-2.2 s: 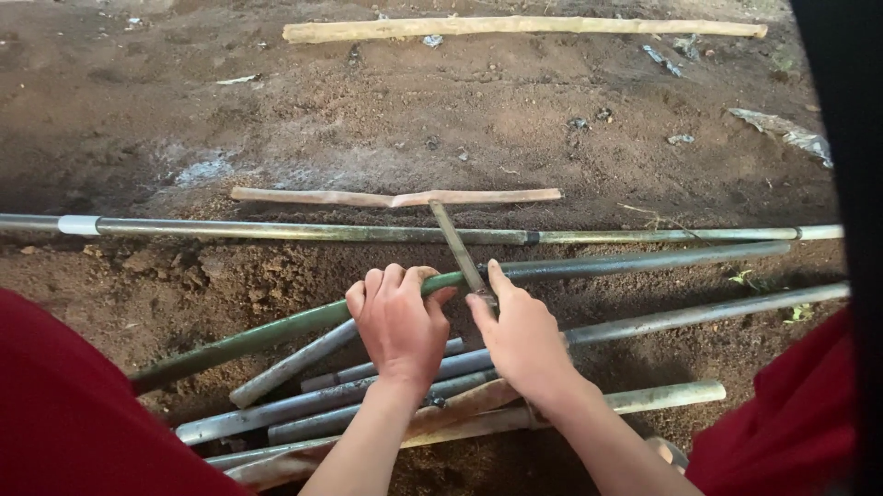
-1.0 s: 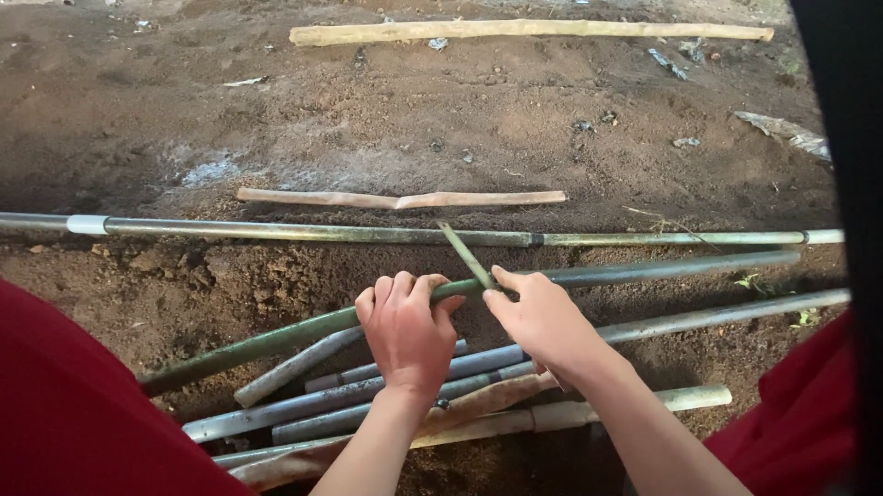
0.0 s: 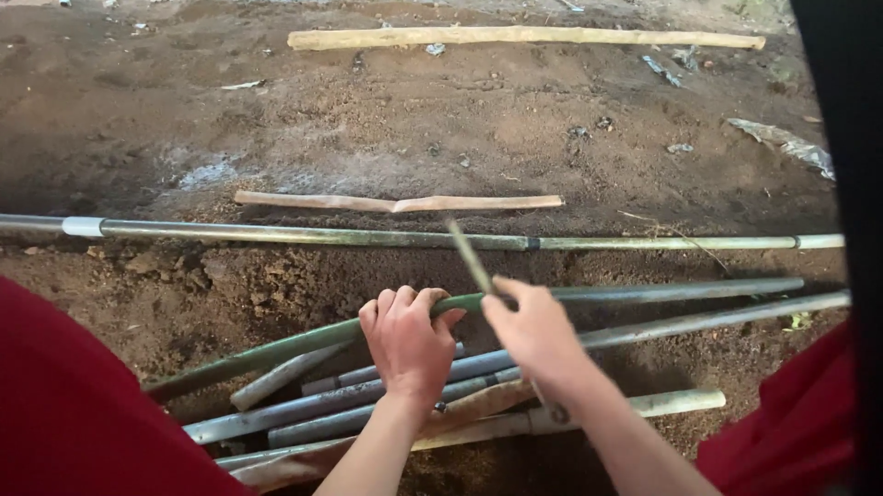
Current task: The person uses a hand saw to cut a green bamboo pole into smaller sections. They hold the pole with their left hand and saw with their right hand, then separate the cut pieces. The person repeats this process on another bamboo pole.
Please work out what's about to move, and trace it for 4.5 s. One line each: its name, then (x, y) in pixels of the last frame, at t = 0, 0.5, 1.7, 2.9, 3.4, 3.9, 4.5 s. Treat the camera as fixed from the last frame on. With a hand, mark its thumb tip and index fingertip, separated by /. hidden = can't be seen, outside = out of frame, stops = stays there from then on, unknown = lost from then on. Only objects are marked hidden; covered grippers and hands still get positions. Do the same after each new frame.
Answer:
metal hacksaw blade: (502, 311) (485, 322) (495, 359) (494, 346) (527, 315) (496, 341) (498, 337)
long green pole with grey end section: (466, 302) (462, 296) (468, 291) (474, 297) (495, 308) (478, 299) (479, 303)
left hand: (462, 313)/(443, 303) (448, 304)/(436, 299) (448, 298)/(436, 296) (448, 315)/(447, 298) (466, 329)/(470, 311) (455, 321)/(458, 301) (457, 322)/(454, 304)
right hand: (489, 307)/(497, 280) (479, 331)/(495, 297) (481, 352)/(495, 359) (478, 358)/(482, 362) (512, 320)/(514, 333) (473, 355)/(483, 359) (485, 339)/(483, 348)

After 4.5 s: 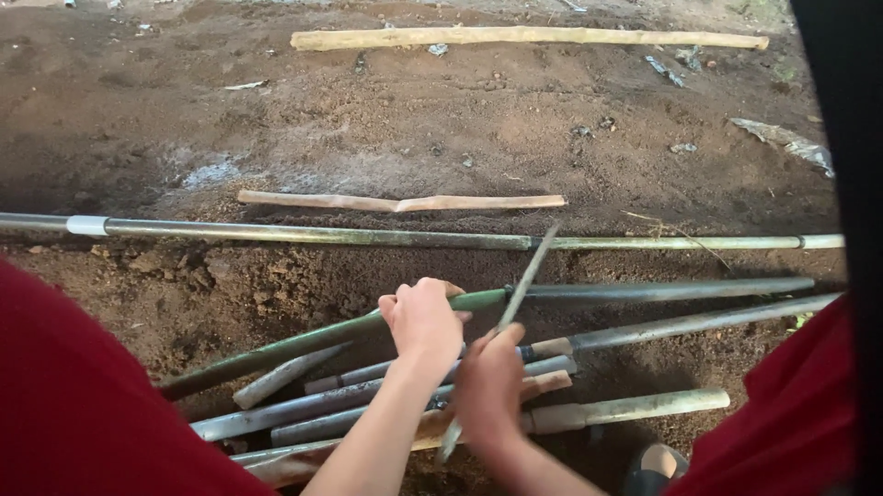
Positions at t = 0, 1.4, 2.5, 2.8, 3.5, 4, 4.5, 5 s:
metal hacksaw blade: (502, 333) (509, 328) (501, 335) (500, 340) (496, 345) (528, 331) (512, 338) (498, 349)
right hand: (489, 335)/(487, 344) (497, 326)/(497, 339) (492, 318)/(487, 333) (491, 327)/(483, 341) (489, 334)/(479, 344) (519, 320)/(516, 329) (508, 325)/(490, 331) (493, 337)/(485, 348)

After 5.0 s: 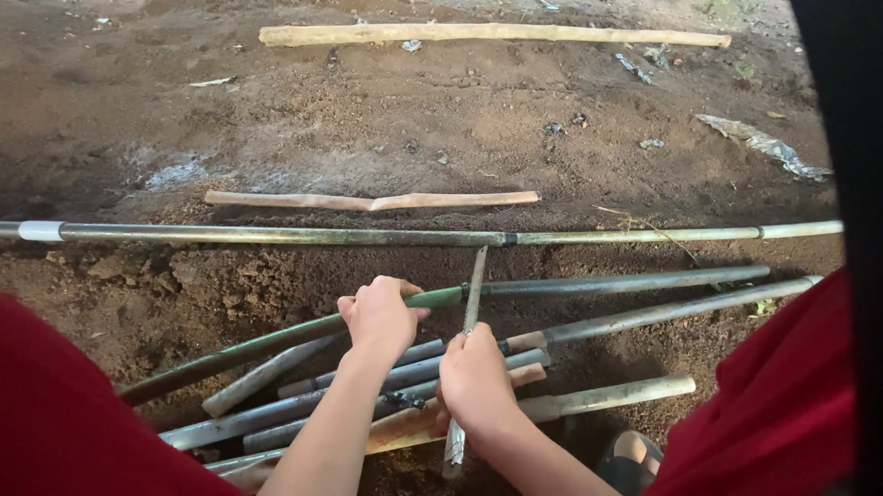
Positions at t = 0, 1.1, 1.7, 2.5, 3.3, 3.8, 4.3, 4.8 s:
metal hacksaw blade: (466, 353) (468, 331) (467, 338) (448, 368) (464, 337) (474, 331) (479, 340) (478, 344)
long green pole with grey end section: (444, 296) (444, 306) (448, 309) (451, 302) (448, 309) (452, 309) (449, 324) (443, 333)
left hand: (420, 315)/(419, 303) (425, 330)/(424, 309) (424, 331)/(423, 314) (428, 325)/(428, 308) (424, 331)/(424, 316) (423, 330)/(423, 314) (423, 345)/(424, 329) (409, 337)/(428, 335)
right hand: (461, 340)/(453, 352) (460, 323)/(452, 338) (463, 330)/(459, 340) (426, 369)/(427, 380) (454, 337)/(450, 346) (470, 338)/(474, 347) (468, 318)/(492, 293) (461, 333)/(477, 316)

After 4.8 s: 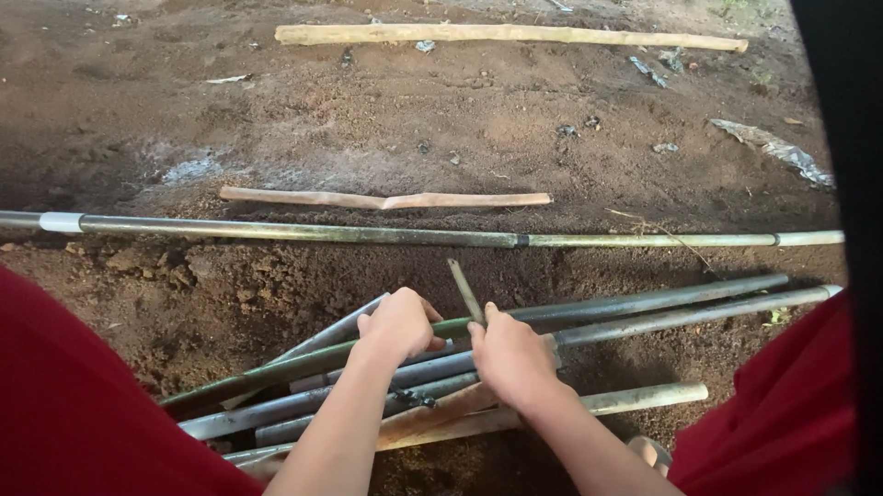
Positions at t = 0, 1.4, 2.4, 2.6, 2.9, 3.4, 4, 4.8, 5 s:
left hand: (425, 329)/(444, 327) (422, 337)/(434, 342) (417, 334)/(427, 340) (419, 341)/(428, 343) (422, 342)/(430, 344) (431, 349)/(434, 335) (433, 346)/(432, 335) (436, 361)/(430, 347) (434, 355)/(432, 346)
right hand: (477, 326)/(492, 310) (497, 328)/(497, 322) (479, 338)/(485, 325) (481, 340)/(485, 330) (484, 338)/(488, 330) (484, 335)/(490, 325) (481, 339)/(501, 301) (472, 343)/(486, 332) (476, 344)/(491, 328)

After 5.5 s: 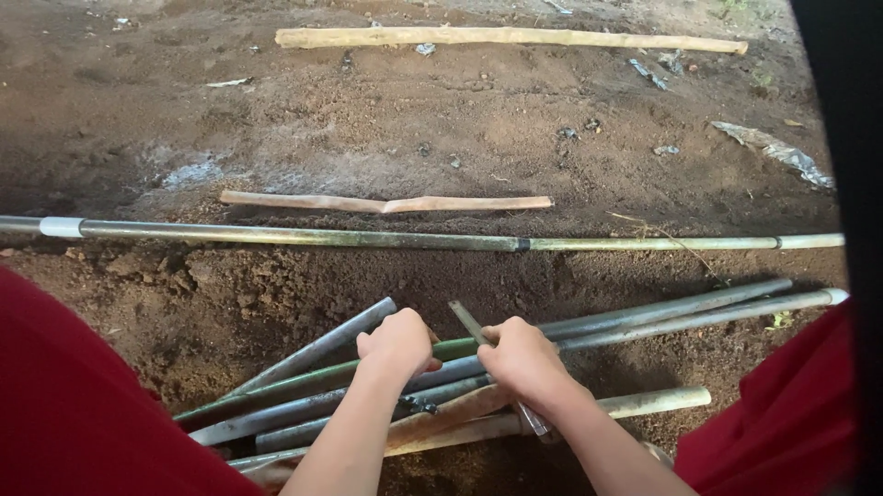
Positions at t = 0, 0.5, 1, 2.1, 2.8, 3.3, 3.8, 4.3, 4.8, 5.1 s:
metal hacksaw blade: (499, 364) (500, 360) (499, 358) (475, 349) (491, 350) (481, 349) (462, 360) (465, 362) (555, 334) (533, 368)
long green pole with grey end section: (461, 347) (461, 345) (460, 346) (457, 312) (459, 294) (455, 298) (454, 295) (457, 299) (458, 297) (457, 308)
left hand: (428, 360)/(426, 350) (430, 356)/(434, 350) (434, 354)/(431, 348) (425, 326)/(424, 319) (423, 308)/(426, 300) (425, 312)/(426, 303) (421, 312)/(424, 301) (431, 317)/(430, 304) (430, 315)/(430, 297) (430, 327)/(432, 306)
right hand: (480, 350)/(487, 335) (485, 345)/(491, 332) (480, 348)/(491, 330) (464, 345)/(502, 312) (490, 333)/(474, 353) (483, 334)/(462, 344) (456, 364)/(439, 380) (468, 356)/(450, 373) (550, 330)/(541, 325) (557, 330)/(547, 349)

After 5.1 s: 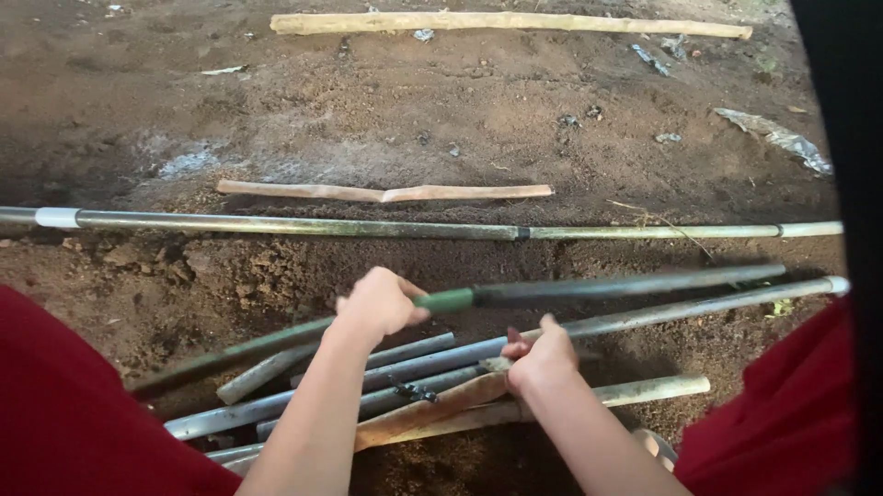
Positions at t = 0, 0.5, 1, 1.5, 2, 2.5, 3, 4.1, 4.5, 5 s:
metal hacksaw blade: (531, 358) (538, 353) (526, 359) (525, 362) (525, 363) (513, 352) (504, 342) (499, 337) (499, 337) (511, 344)
long green pole with grey end section: (454, 299) (476, 333) (471, 334) (467, 338) (462, 342) (441, 322) (434, 306) (437, 302) (436, 302) (440, 312)
left hand: (428, 318)/(429, 298) (475, 315)/(475, 319) (468, 321)/(480, 305) (458, 315)/(463, 312) (460, 325)/(451, 293) (436, 276)/(432, 273) (428, 345)/(423, 341) (455, 323)/(438, 274) (445, 318)/(454, 323) (468, 347)/(468, 358)
right hand: (555, 320)/(545, 339) (532, 306)/(536, 323) (518, 314)/(517, 330) (511, 313)/(515, 330) (513, 319)/(509, 335) (496, 299)/(497, 316) (499, 278)/(497, 293) (497, 278)/(497, 293) (497, 280)/(500, 295) (503, 289)/(512, 314)

